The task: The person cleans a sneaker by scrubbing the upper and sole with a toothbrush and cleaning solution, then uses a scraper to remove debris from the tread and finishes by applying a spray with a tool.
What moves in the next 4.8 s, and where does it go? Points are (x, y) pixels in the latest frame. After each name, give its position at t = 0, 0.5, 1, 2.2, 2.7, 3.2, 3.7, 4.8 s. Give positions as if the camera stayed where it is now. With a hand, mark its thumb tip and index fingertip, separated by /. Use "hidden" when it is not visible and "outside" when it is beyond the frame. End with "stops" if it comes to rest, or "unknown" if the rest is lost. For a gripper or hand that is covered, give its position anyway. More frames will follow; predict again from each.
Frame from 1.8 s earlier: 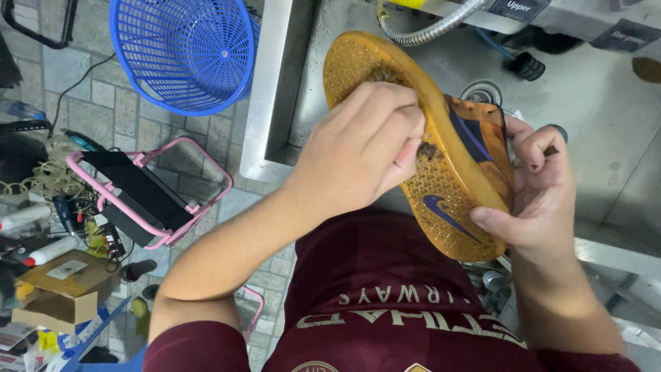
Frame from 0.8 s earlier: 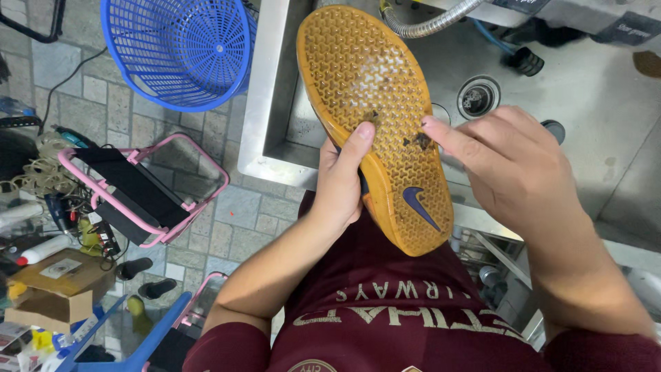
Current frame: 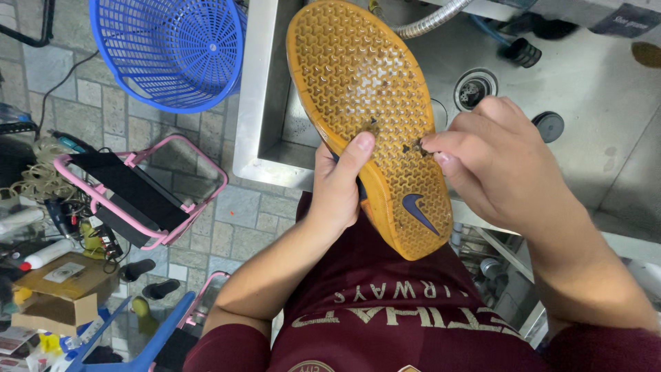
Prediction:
orange sneaker with gum sole: (370, 128) (372, 127) (367, 127) (360, 128) (359, 128) (357, 125) (364, 123) (361, 115)
small metal scraper pick: (423, 147) (426, 140) (450, 155) (450, 131) (457, 156) (436, 155) (426, 147) (429, 139)
left hand: (364, 139)/(375, 123) (370, 144)/(380, 127) (366, 146)/(373, 127) (392, 173)/(387, 153) (371, 166)/(368, 139) (376, 167)/(374, 142) (382, 166)/(382, 142) (382, 159)/(376, 129)
right hand: (438, 156)/(430, 138) (438, 144)/(432, 133) (441, 163)/(450, 149) (448, 138)/(448, 124) (434, 159)/(445, 138) (439, 159)/(448, 147) (436, 155)/(441, 142) (428, 156)/(435, 152)

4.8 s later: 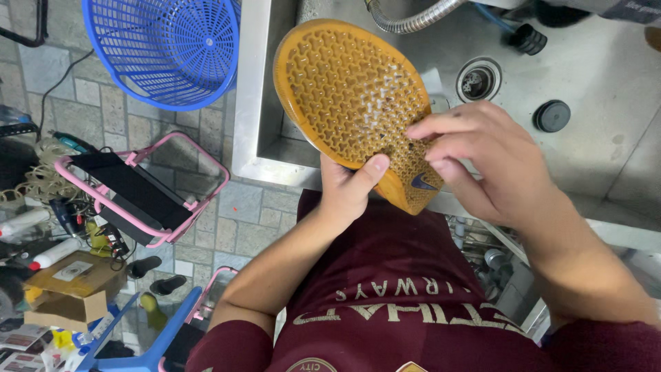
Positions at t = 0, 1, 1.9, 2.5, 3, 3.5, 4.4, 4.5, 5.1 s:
orange sneaker with gum sole: (358, 114) (354, 106) (361, 102) (387, 103) (386, 107) (372, 107) (324, 104) (315, 102) (350, 120)
small metal scraper pick: (428, 138) (443, 143) (420, 143) hidden hidden (452, 126) (495, 164) (501, 171) (523, 170)
left hand: (381, 158)/(374, 127) (383, 158)/(374, 128) (388, 156)/(382, 129) (401, 162)/(398, 133) (396, 164)/(392, 130) (377, 162)/(378, 119) (309, 125)/(329, 97) (294, 121)/(315, 92) (295, 104)/(347, 90)
right hand: (427, 156)/(434, 152) (435, 141)/(443, 137) (429, 148)/(434, 138) (425, 144)/(423, 141) (428, 146)/(425, 138) (455, 129)/(462, 123) (502, 169)/(502, 158) (506, 176)/(506, 166) (449, 198)/(435, 134)

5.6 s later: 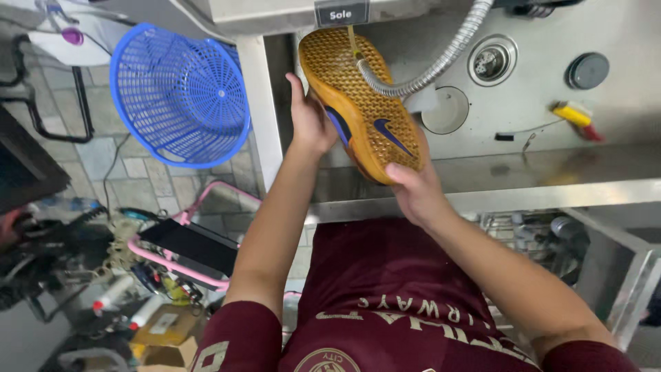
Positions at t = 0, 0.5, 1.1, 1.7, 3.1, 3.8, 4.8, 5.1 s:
orange sneaker with gum sole: (364, 103) (361, 87) (377, 116) (383, 128) (386, 147) (392, 134) (384, 76) (383, 102)
left hand: (285, 75)/(334, 60) outside (326, 1)/(360, 2) (343, 9)/(375, 12) (364, 49)/(390, 59) (326, 24)/(361, 25) (329, 2)/outside (336, 20)/(355, 21)
right hand: (388, 170)/(395, 113) (364, 90)/(391, 51) (371, 165)/(411, 101) (371, 181)/(414, 124) (366, 212)/(410, 162) (386, 167)/(402, 115) (349, 66)/(359, 56) (349, 131)/(399, 78)

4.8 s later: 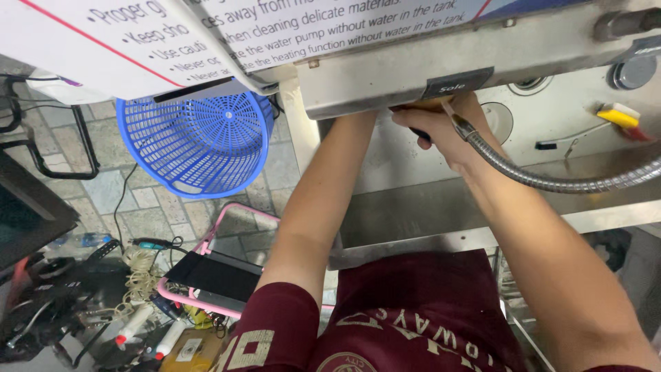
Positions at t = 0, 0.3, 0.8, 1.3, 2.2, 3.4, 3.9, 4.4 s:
orange sneaker with gum sole: (426, 105) (429, 132) (420, 183) (369, 259) (276, 216) (250, 219) stops
blue spray gun with white bottle: hidden hidden hidden hidden hidden (363, 237) (355, 235) (349, 237)
left hand: (355, 39)/(372, 28) (364, 55)/(381, 49) (337, 142)/(383, 118) (298, 275)/(285, 227) (271, 240)/(251, 228) (245, 250)/(225, 239) (261, 242)/(229, 237) (261, 242)/(228, 239)
right hand: (396, 114)/(404, 101) (404, 176)/(451, 118) (433, 260)/(478, 203) (432, 263)/(441, 215) (267, 31)/outside (404, 279)/(387, 255) (388, 270)/(378, 260) (386, 269)/(376, 262)

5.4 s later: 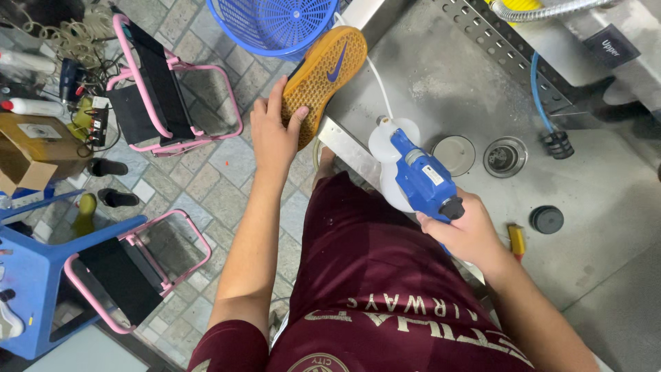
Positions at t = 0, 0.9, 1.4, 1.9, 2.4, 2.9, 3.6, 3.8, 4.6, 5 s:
blue spray gun with white bottle: (415, 174) (412, 174) (414, 170) (413, 161) (415, 154) (426, 143) (419, 143) (420, 143) (427, 137) (426, 135)
right hand: (423, 220)/(421, 209) (423, 222)/(421, 210) (419, 218)/(415, 209) (419, 210)/(414, 201) (422, 205)/(418, 197) (428, 198)/(423, 186) (420, 198)/(417, 192) (423, 196)/(417, 194) (428, 193)/(422, 185) (425, 192)/(421, 183)

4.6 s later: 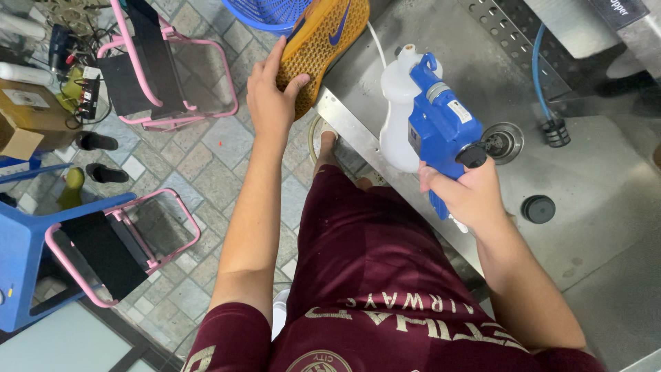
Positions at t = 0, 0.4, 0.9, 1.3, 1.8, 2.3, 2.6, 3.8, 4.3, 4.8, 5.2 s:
orange sneaker with gum sole: (321, 50) (322, 51) (322, 50) (326, 53) (330, 49) (328, 50) (318, 58) (332, 97) (365, 111) (411, 107) (404, 92)
small metal scraper pick: hidden hidden hidden hidden hidden hidden hidden (452, 211) (452, 211) (443, 236) (445, 189)
blue spray gun with white bottle: (434, 116) (432, 114) (431, 114) (409, 135) (408, 136) (401, 135) (424, 119) hidden hidden hidden hidden
left hand: (309, 80)/(281, 39) (309, 80)/(281, 39) (309, 81)/(281, 41) (304, 93)/(281, 37) (310, 91)/(288, 42) (309, 91)/(286, 41) (299, 91)/(284, 54) (296, 125)/(310, 85) (342, 121)/(346, 88) (380, 125)/(378, 84) (376, 116)/(367, 70)
right hand: (430, 174)/(424, 165) (427, 173)/(423, 164) (427, 172)/(424, 165) (414, 187)/(409, 182) (405, 187)/(398, 175) (396, 187)/(390, 176) (405, 172)/(408, 152) unknown

